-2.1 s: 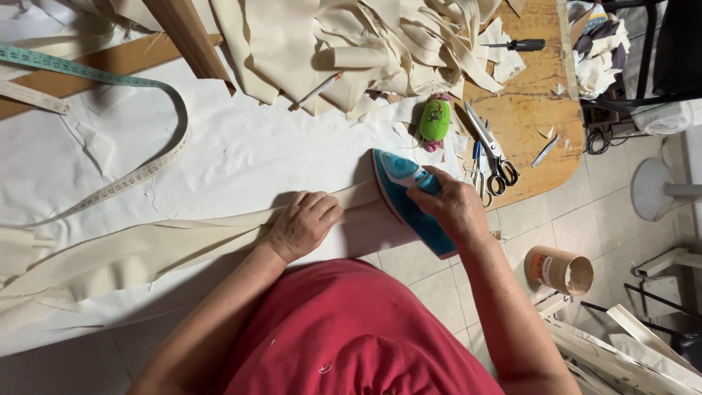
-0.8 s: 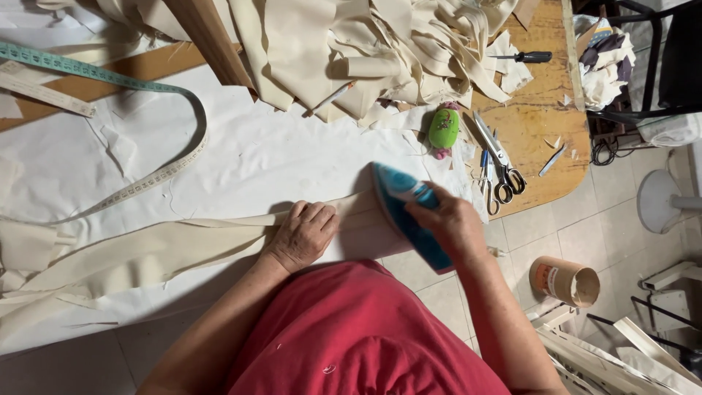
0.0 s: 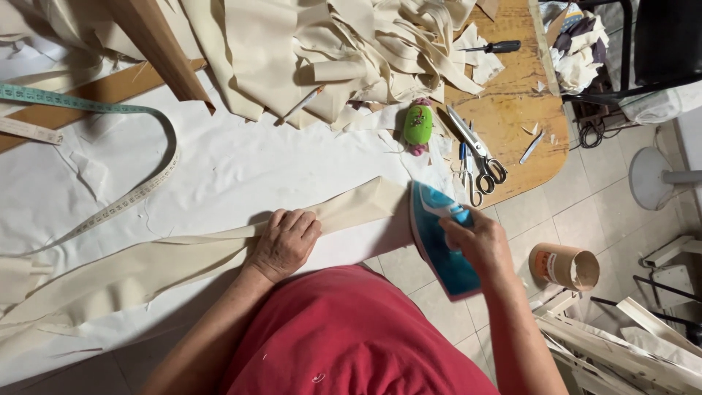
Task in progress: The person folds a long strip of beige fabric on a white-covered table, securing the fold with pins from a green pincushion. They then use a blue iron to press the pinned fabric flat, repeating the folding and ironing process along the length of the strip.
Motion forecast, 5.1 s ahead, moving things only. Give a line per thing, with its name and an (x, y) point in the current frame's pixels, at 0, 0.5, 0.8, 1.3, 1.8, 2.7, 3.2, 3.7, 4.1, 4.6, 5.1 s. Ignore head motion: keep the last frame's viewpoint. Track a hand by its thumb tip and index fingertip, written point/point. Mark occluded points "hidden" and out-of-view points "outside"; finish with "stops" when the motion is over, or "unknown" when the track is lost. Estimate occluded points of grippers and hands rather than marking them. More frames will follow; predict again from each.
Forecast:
blue steam iron: (443, 237) (399, 229) (400, 225) (419, 232) (431, 241) (340, 231) (337, 243) (320, 251) (317, 256) (316, 254) (303, 249)
long beige fabric strip: (189, 256) (190, 257) (190, 256) (191, 256) (196, 256) (167, 261) (164, 260) (168, 255) (161, 260) stops
left hand: (316, 226)/(314, 226) (317, 225)/(316, 224) (317, 226)/(317, 224) (316, 227)/(316, 224) (318, 229)/(316, 227) (224, 257)/(212, 246) (214, 256)/(196, 244) (194, 259)/(170, 249) (185, 260)/(181, 236) (183, 254)/(192, 245) (208, 261)/(177, 261)
right hand: (442, 224)/(452, 210) (394, 227)/(411, 201) (396, 217)/(412, 198) (413, 222)/(428, 203) (424, 238)/(441, 210) (342, 215)/(360, 198) (343, 222)/(360, 206) (325, 232)/(344, 214) (323, 238)/(344, 216) (323, 236)/(342, 214) (310, 235)/(331, 211)

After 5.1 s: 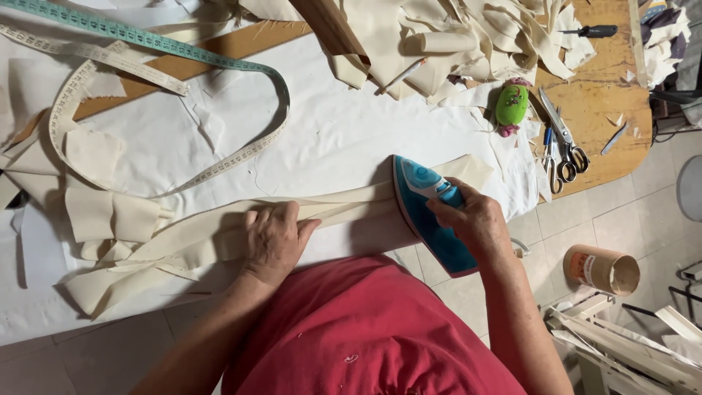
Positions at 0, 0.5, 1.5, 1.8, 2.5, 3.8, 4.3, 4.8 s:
blue steam iron: (434, 213) (427, 213) (591, 215) (636, 175) (646, 93) (634, 98) stops
long beige fabric strip: (269, 218) (269, 217) (270, 218) (292, 211) (292, 211) (349, 199) (350, 203) (333, 207)
left hand: (320, 221)/(292, 218) (306, 216)/(287, 200) (304, 235)/(284, 211) (336, 229)/(322, 214) (386, 254)/(384, 241) (454, 205)/(465, 170) (373, 250)/(344, 231) (324, 236)/(329, 229)
right hand: (430, 202)/(445, 181) (419, 204)/(435, 181) (603, 220)/(625, 216) (656, 189)/(682, 180) (640, 118)/(672, 107) (533, 160)/(535, 164) (471, 178)/(466, 173) (458, 178)/(458, 174)

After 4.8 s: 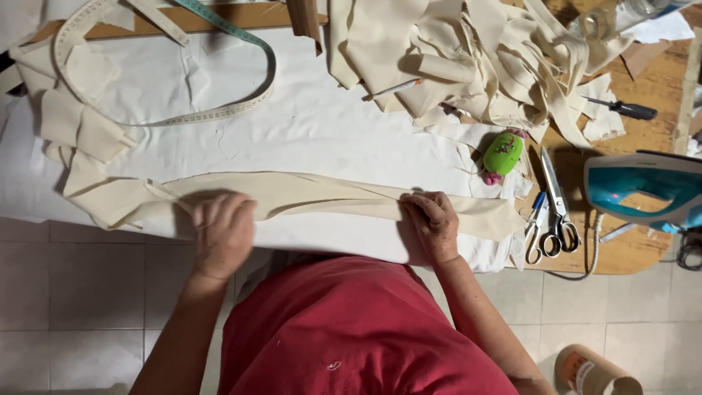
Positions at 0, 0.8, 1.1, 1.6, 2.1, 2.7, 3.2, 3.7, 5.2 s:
left hand: (249, 210)/(255, 204) (357, 188)/(361, 185) (351, 207)/(354, 198) (338, 216)/(332, 214) (340, 201)/(333, 198) (339, 199)/(332, 195) (338, 199)/(338, 190) (337, 199)/(335, 190) (347, 198)/(351, 197)
right hand: (406, 202)/(405, 197) (410, 200)/(407, 194) (393, 218)/(384, 205) (388, 212)/(384, 200) (394, 212)/(394, 200) (392, 233)/(389, 216) (401, 226)/(396, 206) (402, 210)/(400, 202) (406, 219)/(403, 203)

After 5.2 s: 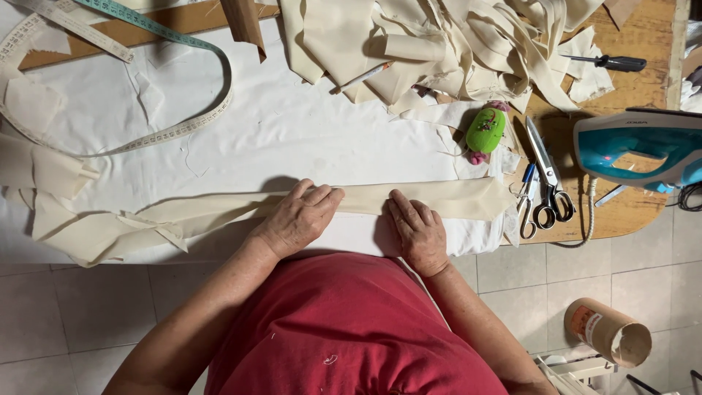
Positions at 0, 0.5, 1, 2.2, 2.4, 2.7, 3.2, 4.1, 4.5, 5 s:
left hand: (329, 202)/(333, 201) (328, 205)/(335, 201) (337, 208)/(347, 201) (359, 196)/(348, 201) (358, 200)/(351, 199) (359, 202)/(352, 190) (365, 200)/(359, 197) (362, 204)/(364, 193) (368, 208)/(374, 191) (365, 208)/(375, 195)
right hand: (393, 216)/(388, 200) (393, 218)/(388, 201) (399, 221)/(389, 198) (512, 138)/(513, 139) (515, 157)/(513, 153) (392, 206)/(392, 205) (388, 198)/(391, 198) (385, 203)/(387, 206) stops

